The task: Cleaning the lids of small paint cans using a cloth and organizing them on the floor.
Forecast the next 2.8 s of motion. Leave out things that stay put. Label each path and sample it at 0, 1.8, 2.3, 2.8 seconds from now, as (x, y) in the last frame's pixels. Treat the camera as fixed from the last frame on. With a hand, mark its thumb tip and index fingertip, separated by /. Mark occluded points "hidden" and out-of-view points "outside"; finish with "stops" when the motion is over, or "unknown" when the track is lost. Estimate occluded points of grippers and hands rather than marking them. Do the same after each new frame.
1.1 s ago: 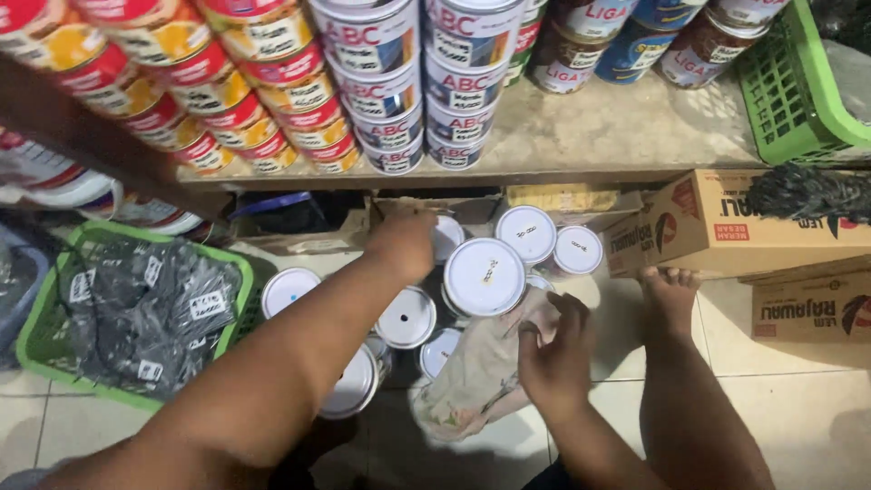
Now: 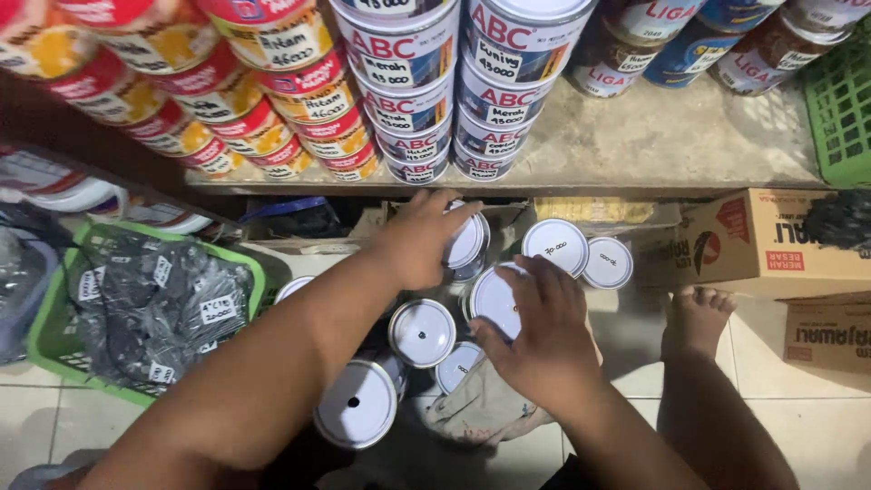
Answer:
white ABC paint can with yellow dot on lid: (501, 305) (552, 366) (549, 361) (537, 369)
small paint can with white lid: (463, 242) (460, 321) stops
left hand: (434, 266)/(481, 204) (521, 467)/(519, 460) unknown
right hand: (478, 323)/(502, 271) (532, 487)/(613, 321) (527, 480)/(600, 311) outside/(591, 324)

